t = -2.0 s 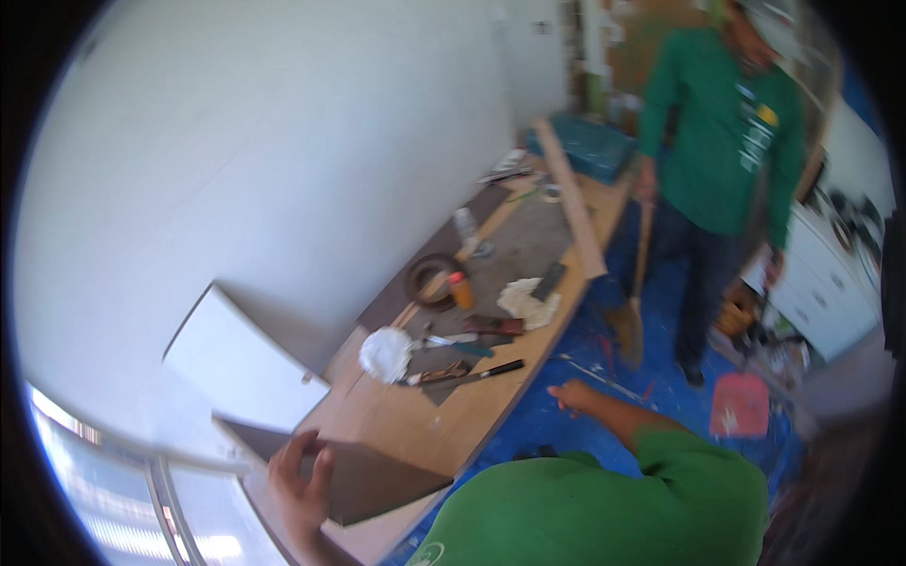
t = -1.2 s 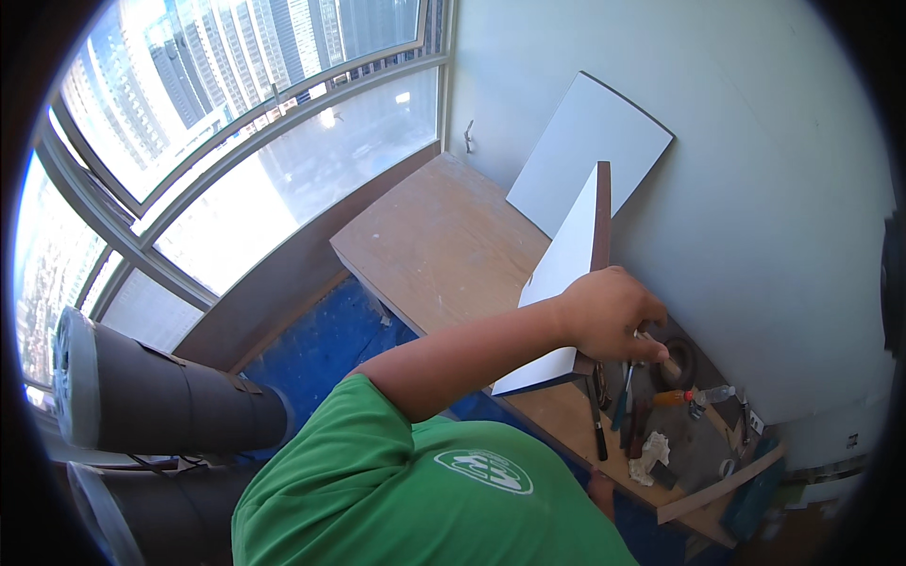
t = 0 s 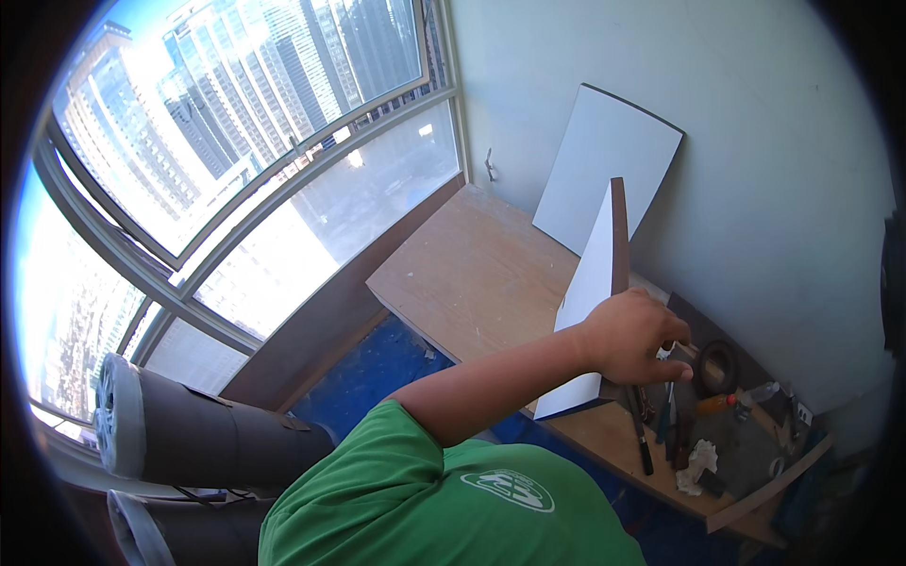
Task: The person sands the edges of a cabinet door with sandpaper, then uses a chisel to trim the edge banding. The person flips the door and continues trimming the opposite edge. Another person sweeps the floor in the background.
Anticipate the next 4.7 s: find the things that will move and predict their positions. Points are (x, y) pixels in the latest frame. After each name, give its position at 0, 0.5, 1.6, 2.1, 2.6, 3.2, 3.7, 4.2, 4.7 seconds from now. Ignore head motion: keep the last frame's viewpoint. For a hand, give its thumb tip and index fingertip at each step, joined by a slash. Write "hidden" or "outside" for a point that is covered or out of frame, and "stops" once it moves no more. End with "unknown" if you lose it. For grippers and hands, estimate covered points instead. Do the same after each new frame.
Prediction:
white cabinet door with brown edging: (589, 300) (597, 299) (620, 379) (619, 390) (590, 335) (581, 350) (571, 360) (569, 363) (554, 368)
left hand: (683, 378)/(677, 345) (683, 379)/(677, 345) (652, 346)/(647, 319) (660, 356)/(659, 334) (674, 358)/(669, 338) (682, 380)/(676, 350) (677, 374)/(670, 351) (663, 368)/(655, 348) (645, 371)/(645, 352)
right hand: (592, 490)/(596, 488) (593, 493)/(594, 493) (547, 541)/(545, 541) (550, 512)/(541, 512) (419, 516)/(419, 442) (269, 423)/(302, 370) (526, 474)/(533, 480) (415, 503)/(410, 501) (519, 524)/(504, 526)

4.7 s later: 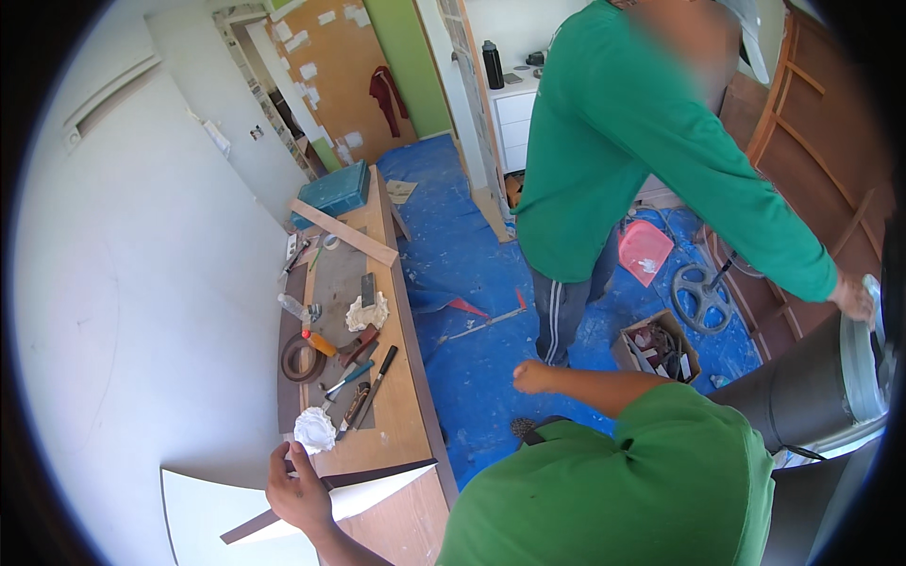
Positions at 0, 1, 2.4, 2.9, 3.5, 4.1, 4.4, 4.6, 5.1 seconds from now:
white cabinet door with brown edging: (347, 498) (310, 512) (312, 486) (312, 489) (314, 491) (314, 494) (312, 495) (307, 492) (305, 511)
left hand: (292, 441)/(289, 447) (253, 436)/(238, 429) (287, 398)/(225, 393) (295, 388)/(217, 402) (310, 398)/(210, 418) (320, 409)/(211, 433) (309, 408)/(208, 432) (289, 399)/(197, 417) (260, 464)/(245, 455)
right hand: (503, 387)/(517, 392) (314, 448)/(293, 455) (274, 435)/(246, 437) (281, 455)/(250, 456) (286, 463)/(256, 466) (288, 469)/(258, 472) (289, 470)/(260, 474) (290, 471)/(262, 476) (275, 452)/(253, 466)

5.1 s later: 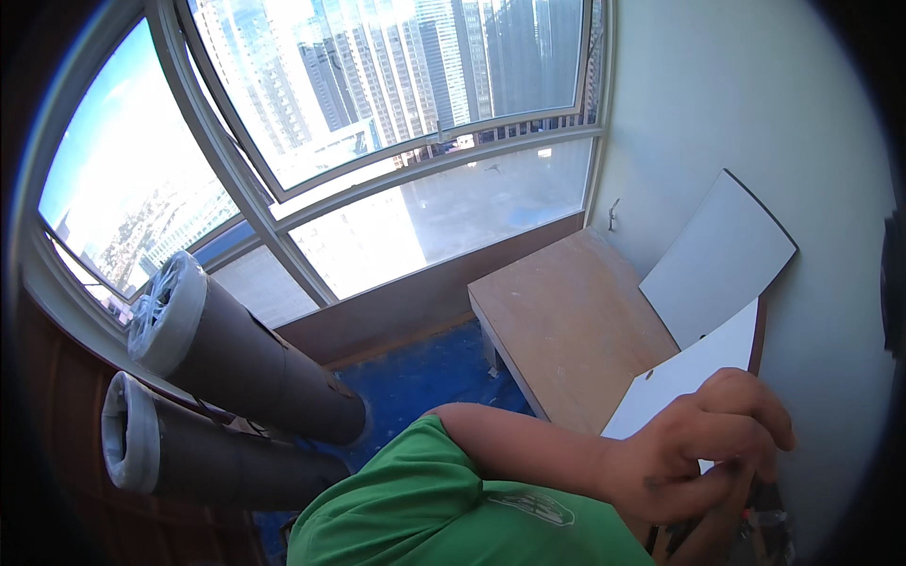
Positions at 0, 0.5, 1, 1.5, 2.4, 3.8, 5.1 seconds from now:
white cabinet door with brown edging: (677, 391) (690, 408) (691, 406) (700, 390) (691, 417) (701, 403) (679, 416)
left hand: (724, 490)/(743, 482) (564, 468)/(568, 475) (608, 445)/(656, 472) (736, 547)/(779, 552) (596, 494)/(594, 489) (604, 354)/(723, 444) (584, 437)/(565, 488)
right hand: (726, 437)/(742, 391) (722, 448)/(755, 402) (720, 445)/(755, 401) (725, 447)/(754, 401) (729, 446)/(759, 401) (737, 443)/(758, 418) (720, 396)/(720, 411)

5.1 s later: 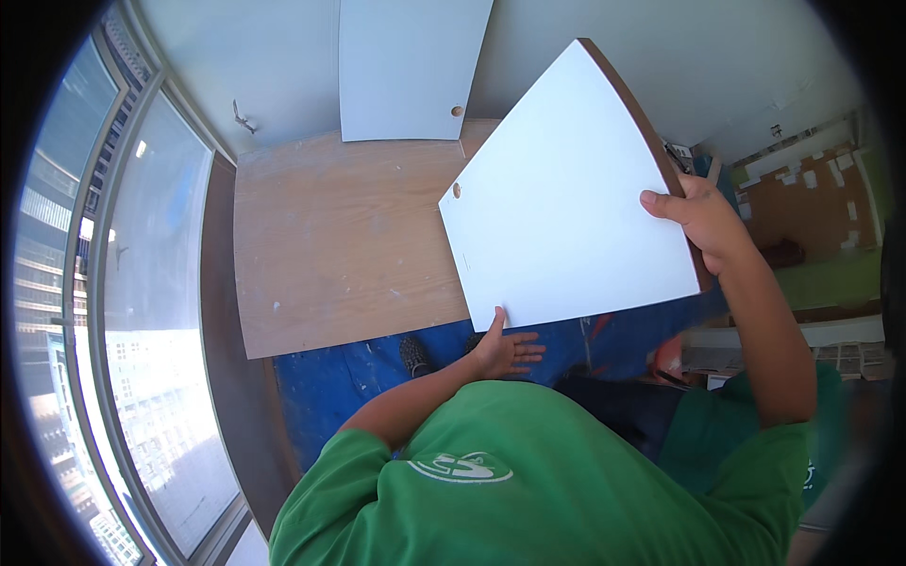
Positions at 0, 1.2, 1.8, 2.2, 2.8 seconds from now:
white cabinet door with brown edging: (566, 212) (503, 247) (501, 254) (487, 262) (482, 261)
left hand: (498, 303)/(536, 335) (422, 265)/(434, 247) (408, 257)/(417, 244) (382, 262)/(400, 263) (377, 260)/(397, 262)
right hand: (643, 194)/(639, 196) (583, 307)/(564, 305) (552, 314)/(538, 310) (555, 325)/(525, 322) (548, 327)/(519, 329)

